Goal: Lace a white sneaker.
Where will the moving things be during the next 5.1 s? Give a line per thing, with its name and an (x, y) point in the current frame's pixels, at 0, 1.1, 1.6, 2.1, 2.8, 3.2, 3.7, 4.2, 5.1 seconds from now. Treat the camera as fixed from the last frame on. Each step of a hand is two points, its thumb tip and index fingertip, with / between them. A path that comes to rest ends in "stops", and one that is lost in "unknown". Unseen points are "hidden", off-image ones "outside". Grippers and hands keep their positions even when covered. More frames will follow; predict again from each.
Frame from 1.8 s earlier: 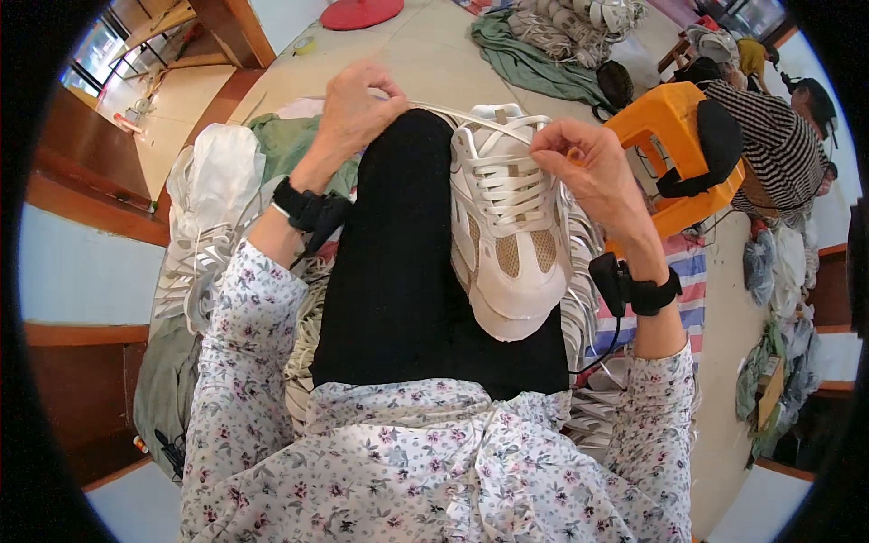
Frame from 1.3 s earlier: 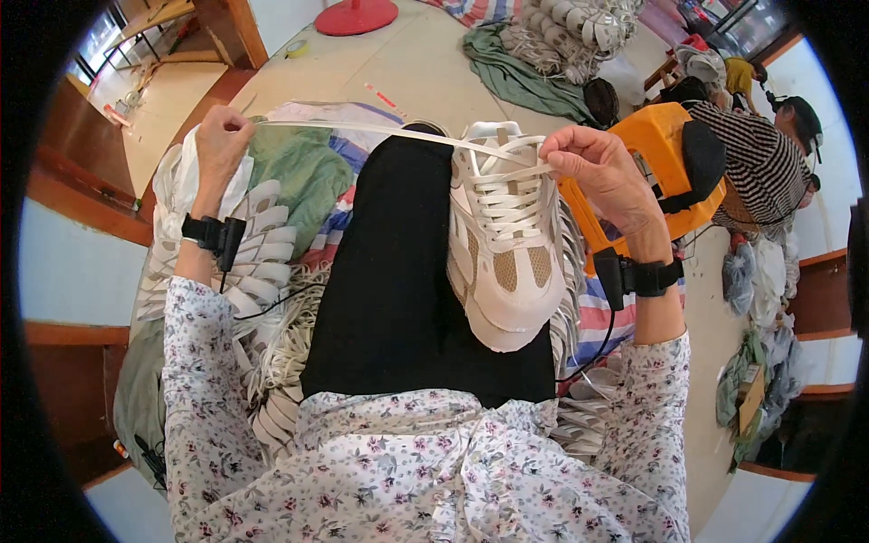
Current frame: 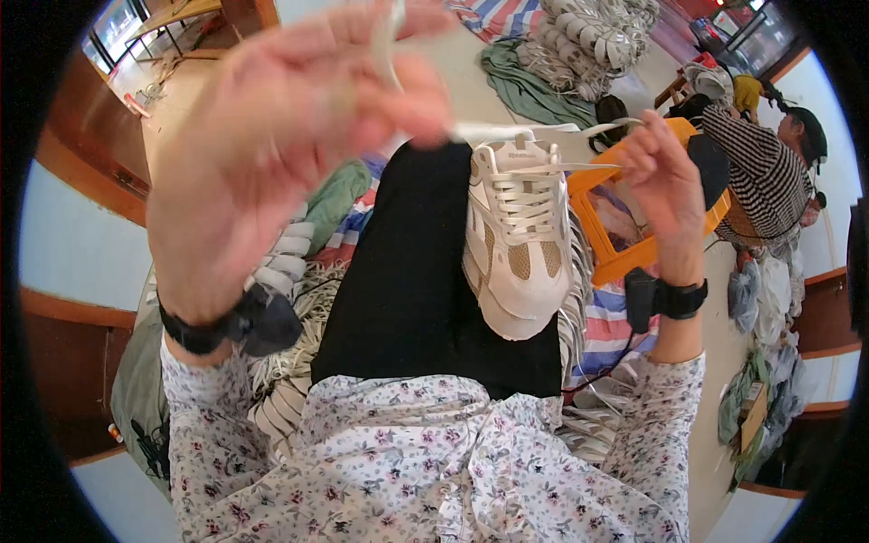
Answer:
white and beige sneaker upper: (519, 231) (529, 235) (523, 235) (528, 238) (532, 236) (540, 240) (531, 240) (528, 235) (520, 240)
white flat shoelace: (524, 174) (522, 206) (518, 203) (520, 207) (525, 199) (548, 198) (529, 195) (528, 193) (519, 204)
left hand: (365, 81)/(435, 37) (470, 162)/(470, 181) (476, 167)/(474, 183) (478, 170)/(474, 173) (487, 149)/(480, 151) (542, 187)/(526, 174) (507, 151)/(496, 166) (501, 133)/(507, 139) (546, 168)/(548, 164)
right hand: (661, 130)/(641, 111) (573, 168)/(568, 167) (566, 163)/(564, 157) (513, 164)/(512, 158) (543, 136)/(545, 134) (597, 111)/(593, 116) (653, 114)/(639, 107) (584, 174)/(580, 165) (562, 175)/(558, 174)

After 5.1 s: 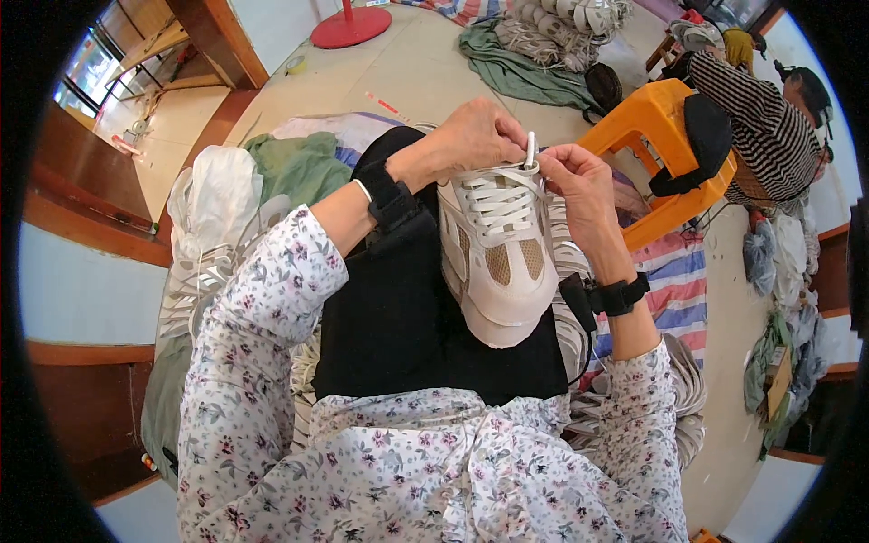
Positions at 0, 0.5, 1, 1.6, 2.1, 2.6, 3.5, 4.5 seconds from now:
white flat shoelace: (500, 195) (493, 194) (489, 176) (492, 176) (496, 182) (502, 177) (493, 183) (504, 179)
left hand: (522, 154)/(525, 148) (506, 128)/(497, 129) (382, 120)/(377, 125) (329, 150)/(327, 154) (450, 188)/(455, 158) (480, 165)/(479, 161) (472, 186)/(477, 175) (466, 142)/(479, 139)
right hand: (541, 158)/(538, 158) (513, 178)/(515, 164) (522, 151)/(518, 143) (539, 150)/(527, 135) (546, 162)/(534, 143) (532, 168)/(527, 148) (514, 186)/(521, 179) (529, 161)/(531, 162)

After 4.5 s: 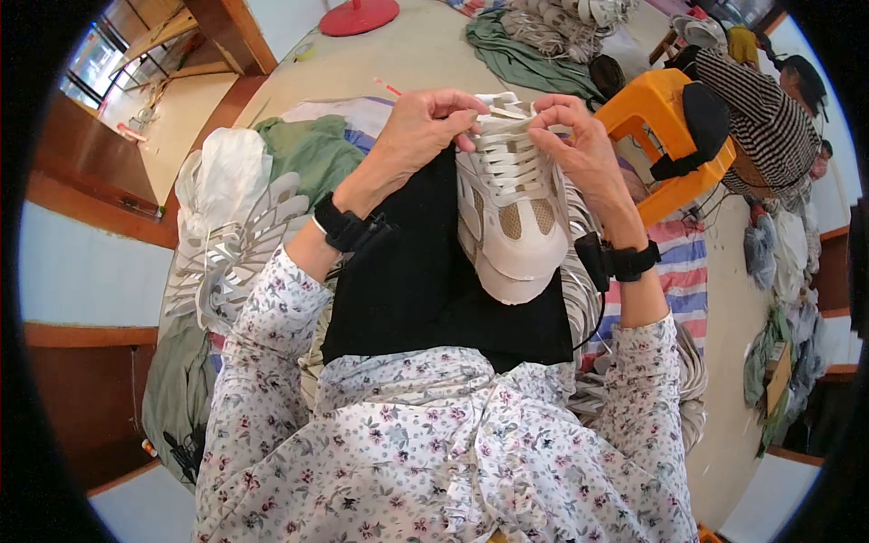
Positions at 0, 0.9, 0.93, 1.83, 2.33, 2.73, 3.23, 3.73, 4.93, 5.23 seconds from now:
left hand: (475, 113)/(487, 112) (470, 132)/(471, 114) (471, 130)/(470, 115) (461, 108)/(466, 98) (484, 153)/(482, 143) (490, 152)/(484, 144) (501, 154)/(496, 148) (465, 115)/(464, 109) (494, 117)/(514, 99) (496, 105)/(511, 102)
right hand: (534, 133)/(536, 134) (538, 122)/(534, 114) (537, 122)/(534, 114) (557, 124)/(553, 114) (539, 149)/(542, 144) (540, 145)/(543, 145) (535, 144)/(536, 146) (566, 138)/(560, 132) (540, 125)/(534, 115) (536, 131)/(538, 132)

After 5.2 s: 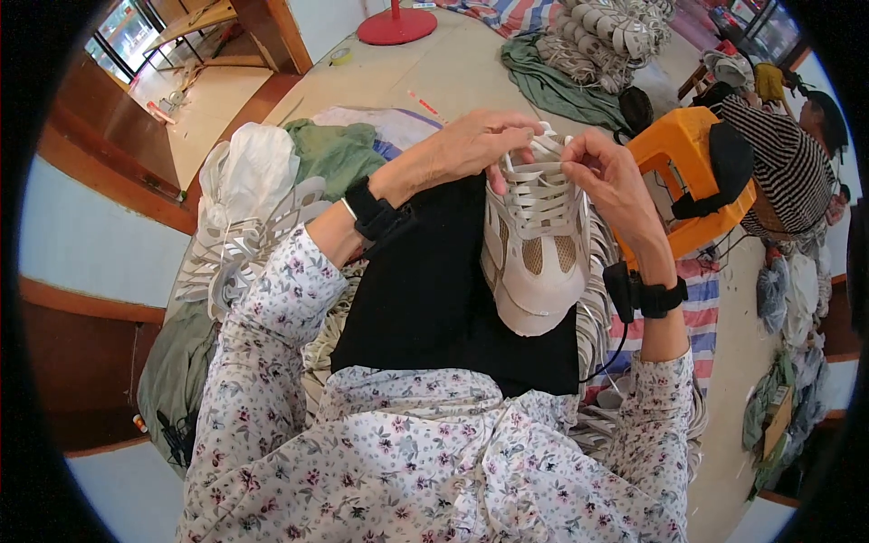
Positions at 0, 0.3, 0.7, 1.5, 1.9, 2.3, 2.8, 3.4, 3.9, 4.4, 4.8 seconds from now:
white and beige sneaker upper: (535, 233) (537, 233) (536, 232) (536, 228) (535, 227) (537, 229) (540, 230) (539, 219) (522, 199) (533, 214) (535, 220)
white flat shoelace: (539, 187) (540, 189) (542, 185) (540, 179) (541, 174) (551, 178) (555, 180) (540, 168) (515, 147) (534, 161) (537, 168)
left hand: (530, 137)/(544, 133) (542, 135)/(554, 140) (544, 141)/(555, 146) (514, 98)/(538, 118) (521, 120)/(522, 125) (532, 132)/(531, 142) (541, 125)/(531, 127) (518, 115)/(514, 119) (496, 91)/(503, 99) (530, 112)/(533, 109) (559, 106)/(563, 108)
right hand: (566, 165)/(568, 166) (561, 157)/(563, 157) (596, 188)/(591, 183) (580, 214)/(578, 210) (583, 218)/(581, 212) (588, 225)/(586, 218) (598, 240)/(597, 229) (588, 256)/(592, 238) (580, 253)/(582, 236) (594, 225)/(589, 212) (591, 225)/(584, 213)

